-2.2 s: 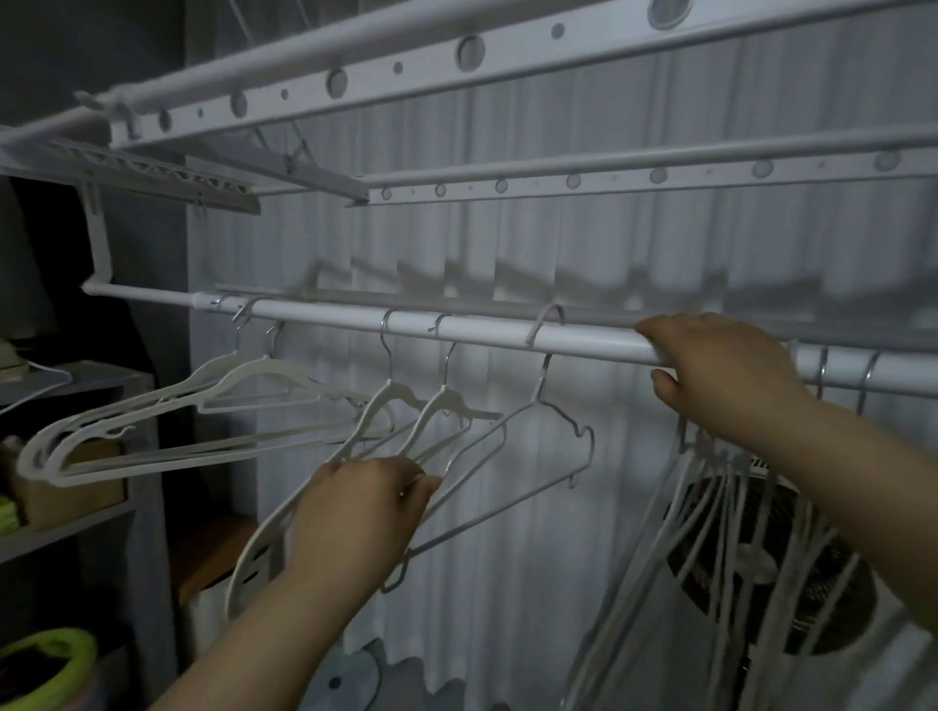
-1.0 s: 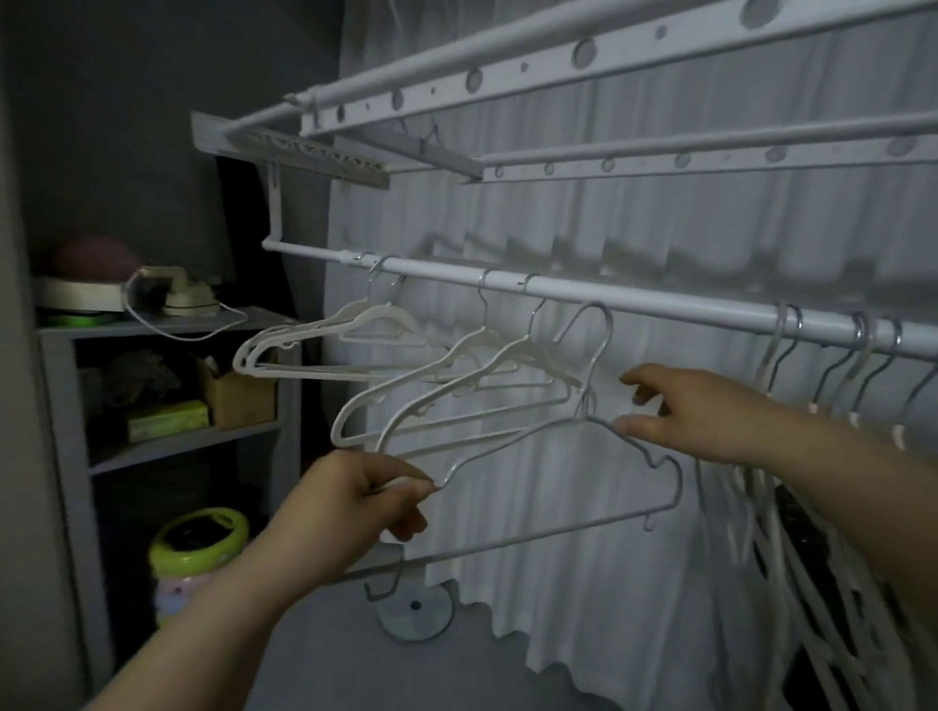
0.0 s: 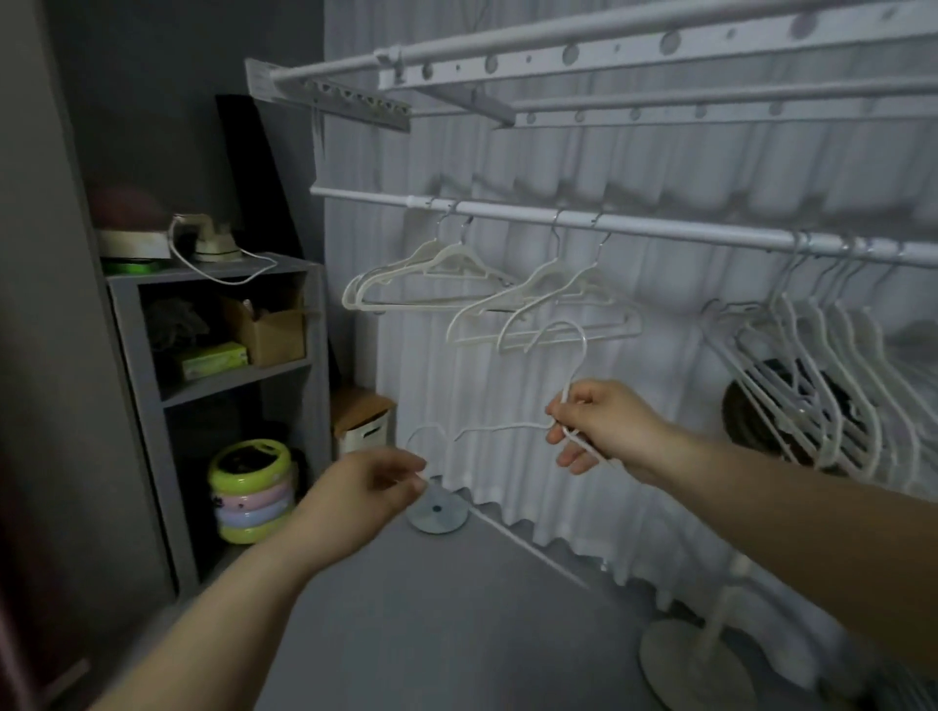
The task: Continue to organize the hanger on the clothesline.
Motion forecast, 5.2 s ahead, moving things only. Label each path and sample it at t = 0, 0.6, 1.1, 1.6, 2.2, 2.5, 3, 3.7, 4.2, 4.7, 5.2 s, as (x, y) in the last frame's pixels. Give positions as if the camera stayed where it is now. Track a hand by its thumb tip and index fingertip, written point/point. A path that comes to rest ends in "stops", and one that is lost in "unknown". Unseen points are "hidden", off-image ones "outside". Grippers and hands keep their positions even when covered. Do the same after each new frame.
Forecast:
thin wire hanger: (564, 491) (573, 527) (609, 368) (661, 327) (697, 339) stops
white plastic hanger: (572, 311) (572, 311) (572, 311) (572, 311) (572, 311) (572, 311) (564, 311) (617, 316) (597, 330) (513, 342) (485, 409)
left hand: (426, 469)/(431, 459) (577, 495)/(591, 492) (601, 347)/(622, 345) (659, 305)/(680, 302) (681, 319)/(686, 310) (587, 275)/(581, 265) (537, 301)/(536, 298) (591, 299)/(594, 307) (555, 328)/(568, 330) (431, 342)/(449, 350) (369, 360)/(379, 349)
right hand: (545, 407)/(546, 419) (609, 404)/(631, 426) (728, 271)/(718, 258) (765, 264)/(758, 223) (736, 247)/(739, 198) (705, 249)/(712, 211) (701, 247)/(706, 215) (720, 250)/(721, 212) (676, 269)/(679, 245) (515, 304)/(508, 306) (457, 338)/(449, 343)

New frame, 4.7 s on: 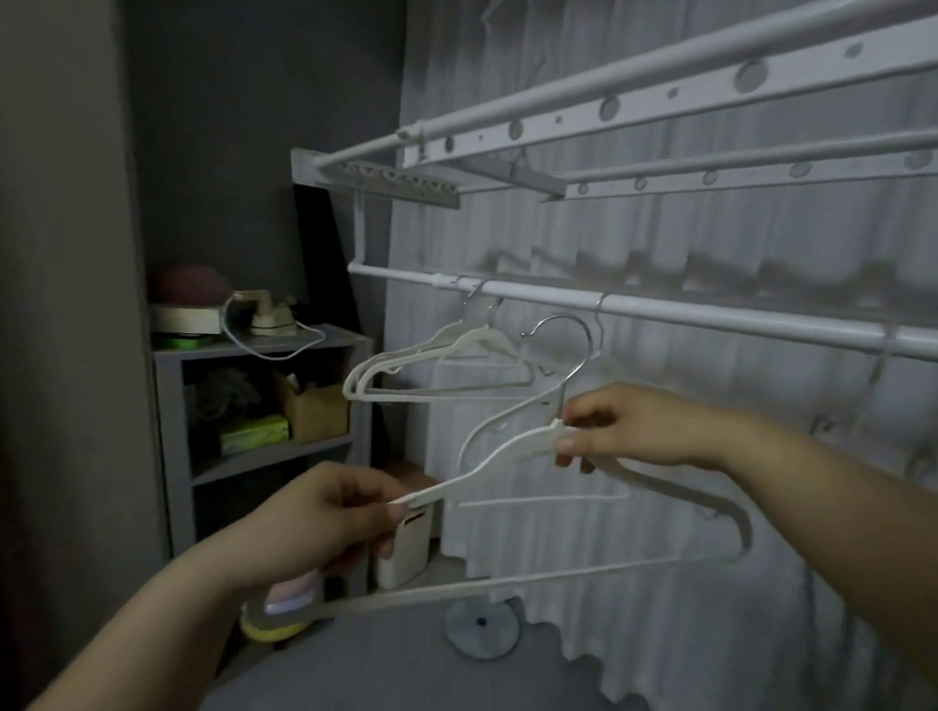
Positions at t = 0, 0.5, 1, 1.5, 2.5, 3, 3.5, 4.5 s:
white plastic hanger: (535, 510) (487, 642) (450, 677) (564, 577) (736, 481) (751, 475) stops
left hand: (405, 502)/(424, 527) (313, 522)/(328, 508) (441, 613)/(456, 619) (546, 539)/(561, 545) (727, 446)/(745, 442) (702, 406)/(712, 407) (474, 341)/(484, 337) (417, 344)/(414, 352)
right hand: (544, 443)/(534, 442) (447, 496)/(436, 502) (533, 494)/(532, 540) (660, 425)/(670, 432) (878, 367)/(893, 299) (883, 366)/(893, 303) (622, 318)/(631, 278) (574, 325)/(585, 289)

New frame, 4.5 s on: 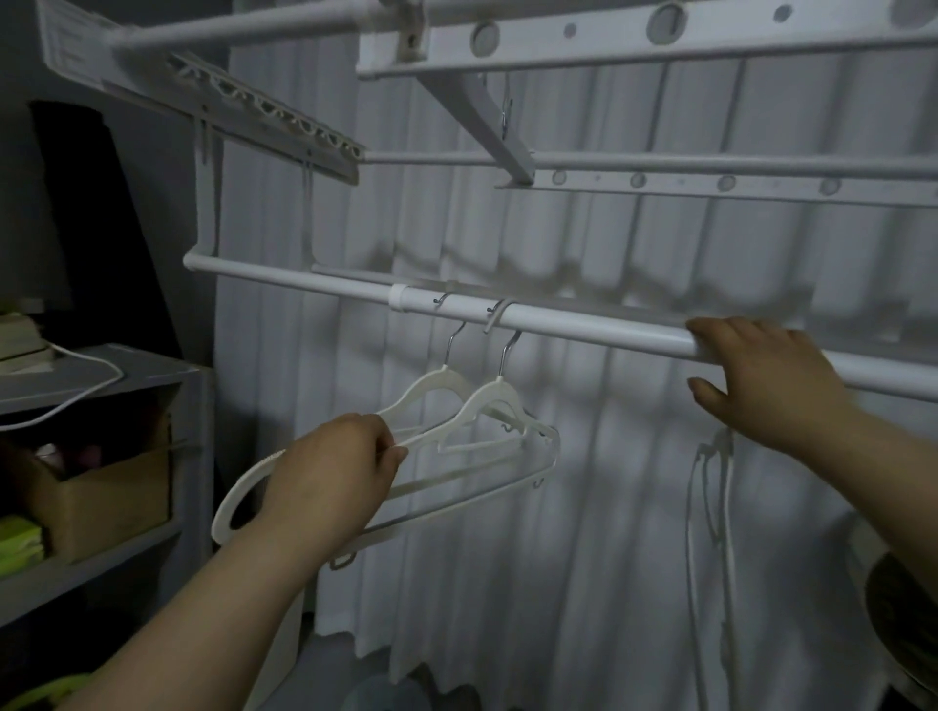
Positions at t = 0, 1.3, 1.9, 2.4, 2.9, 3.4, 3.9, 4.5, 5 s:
white plastic hanger: (714, 557) (714, 557) (714, 557) (714, 557) (714, 557) (714, 557) (714, 557) (714, 557) (801, 579)
white plastic hanger: (454, 454) (562, 503) (581, 458) (602, 494) (612, 588) outside outside (547, 695) (572, 503)
thin wire hanger: (425, 476) (436, 474) (417, 419) (425, 445) (452, 470) stops
left hand: (405, 427)/(394, 442) (403, 481)/(425, 457) (381, 415)/(386, 379) (372, 450)/(387, 418) (375, 500)/(357, 444) outside/(418, 710) outside (514, 676)/outside (547, 459)/(547, 455)
right hand: (685, 384)/(686, 326) (549, 459)/(542, 442) (583, 421)/(566, 424) (601, 451)/(594, 464) (622, 537)/(614, 554) outside outside (806, 507)/(803, 438) (779, 508)/(757, 461)

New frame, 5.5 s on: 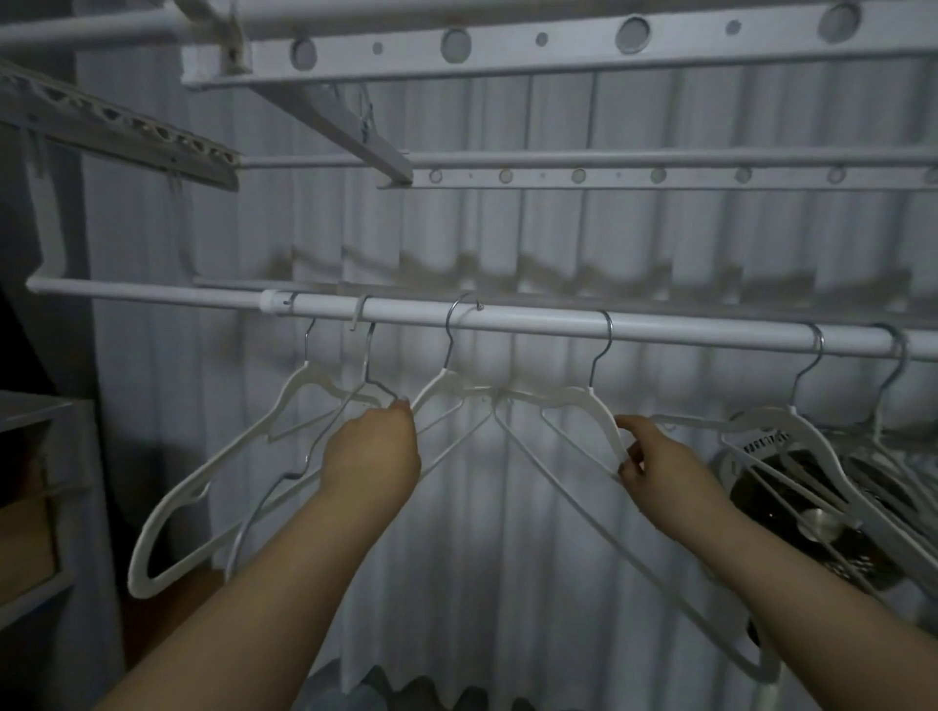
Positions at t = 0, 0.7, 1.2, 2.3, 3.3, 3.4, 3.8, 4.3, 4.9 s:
white plastic hanger: (616, 491) (622, 506) (567, 487) (668, 499) (640, 486) stops
white plastic hanger: (418, 447) (527, 492) (510, 493) (641, 502) (625, 495) stops
thin wire hanger: (322, 462) (322, 462) (332, 451) (461, 455) outside hidden hidden outside (393, 554)
left hand: (383, 428)/(394, 410) (519, 447)/(505, 461) (303, 413)/(293, 383) (410, 428)/(401, 451) unknown
right hand: (624, 454)/(603, 417) (604, 428)/(602, 381) (453, 428)/(453, 429) (590, 449)/(549, 399) outside outside outside outside (512, 361)/(509, 301)

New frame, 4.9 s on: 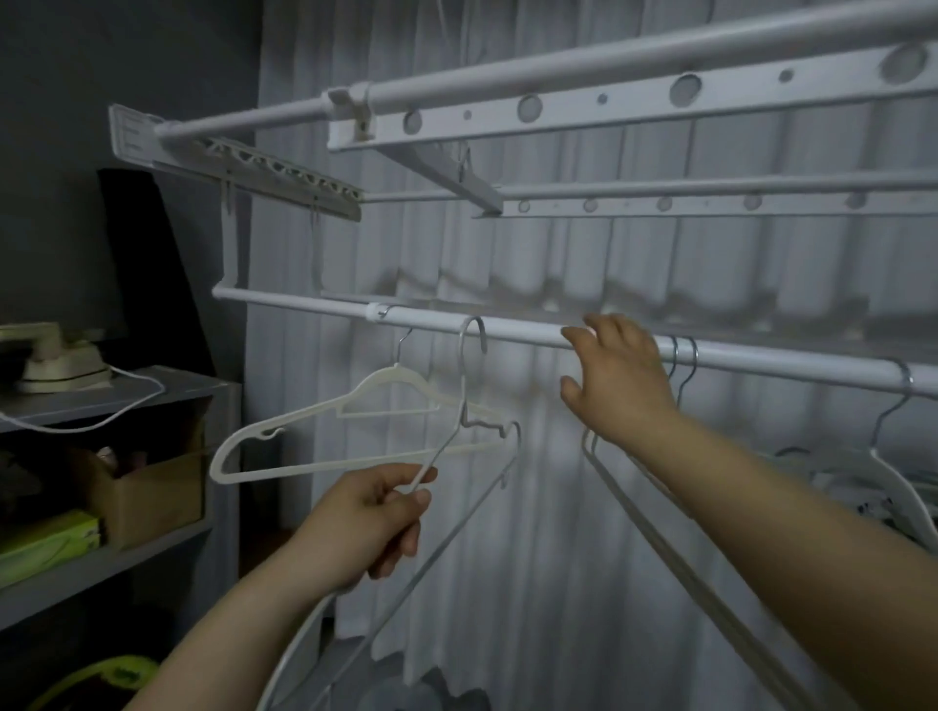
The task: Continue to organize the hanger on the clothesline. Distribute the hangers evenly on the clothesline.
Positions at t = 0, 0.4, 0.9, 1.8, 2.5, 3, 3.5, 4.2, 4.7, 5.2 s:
thin wire hanger: (432, 513) (474, 447) (498, 465) stops
white plastic hanger: (374, 425) (374, 425) (374, 425) (431, 415) (289, 504) outside outside (248, 493) (244, 412) (207, 376)
left hand: (423, 484)/(441, 474) (473, 417)/(488, 408) (451, 400)/(459, 397) (412, 393)/(421, 398) (242, 504)/(261, 515) outside outside (223, 483)/(249, 480) (228, 392)/(240, 392) (195, 359)/(209, 356)
right hand: (557, 374)/(561, 320) (585, 366)/(584, 315) (508, 344)/(527, 292) (531, 372)/(552, 340) (422, 448)/(432, 424) outside outside (277, 381)/(285, 407) (360, 364)/(374, 333) (353, 322)/(384, 309)

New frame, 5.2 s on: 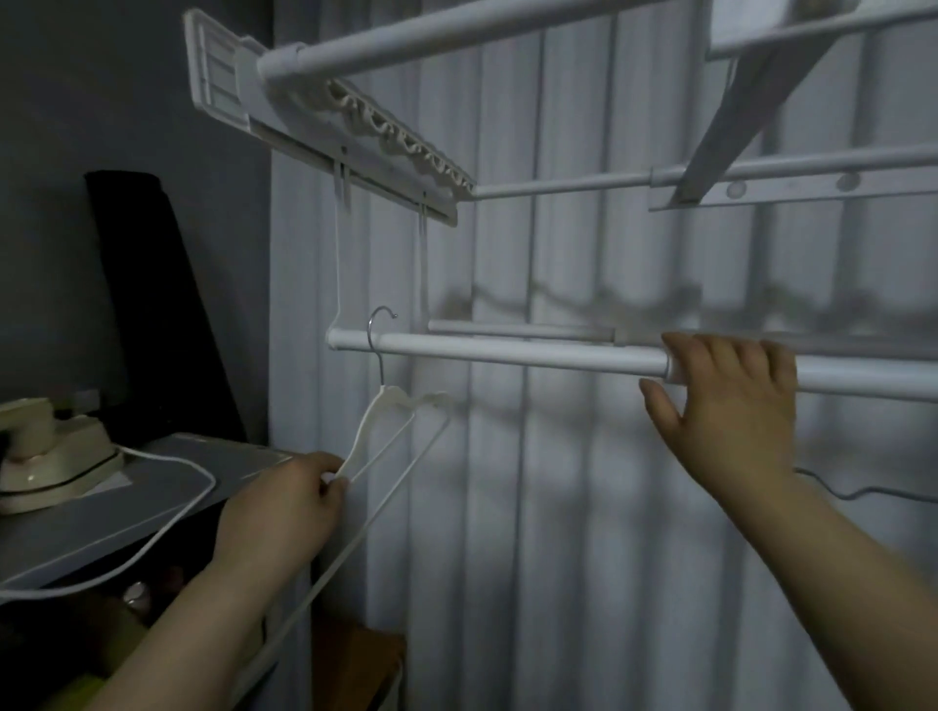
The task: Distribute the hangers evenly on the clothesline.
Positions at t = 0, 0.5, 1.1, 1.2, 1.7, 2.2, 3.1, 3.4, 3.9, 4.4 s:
white plastic hanger: hidden hidden hidden hidden hidden hidden outside (884, 664) (488, 564) (455, 573)
white plastic hanger: outside outside outside outside outside outside outside (837, 651) (491, 566) (459, 575)
thin wire hanger: outside outside outside outside outside outside (866, 650) (566, 574) (377, 536) (362, 546)
white plastic hanger: (359, 484) (336, 484) (325, 491) stops
left hand: (343, 459)/(355, 448) (313, 458)/(324, 449) (354, 479)/(343, 452) (413, 486)/(400, 463) outside outside (892, 626)/(937, 577) (576, 544)/(606, 513) (383, 524)/(406, 499) (358, 533)/(382, 509)
right hand: (645, 379)/(672, 352) (640, 375)/(669, 339) (650, 397)/(673, 349) (690, 410)/(701, 357) outside outside outside (720, 504)/(719, 472) (493, 473)/(497, 455) (469, 473)/(470, 465)

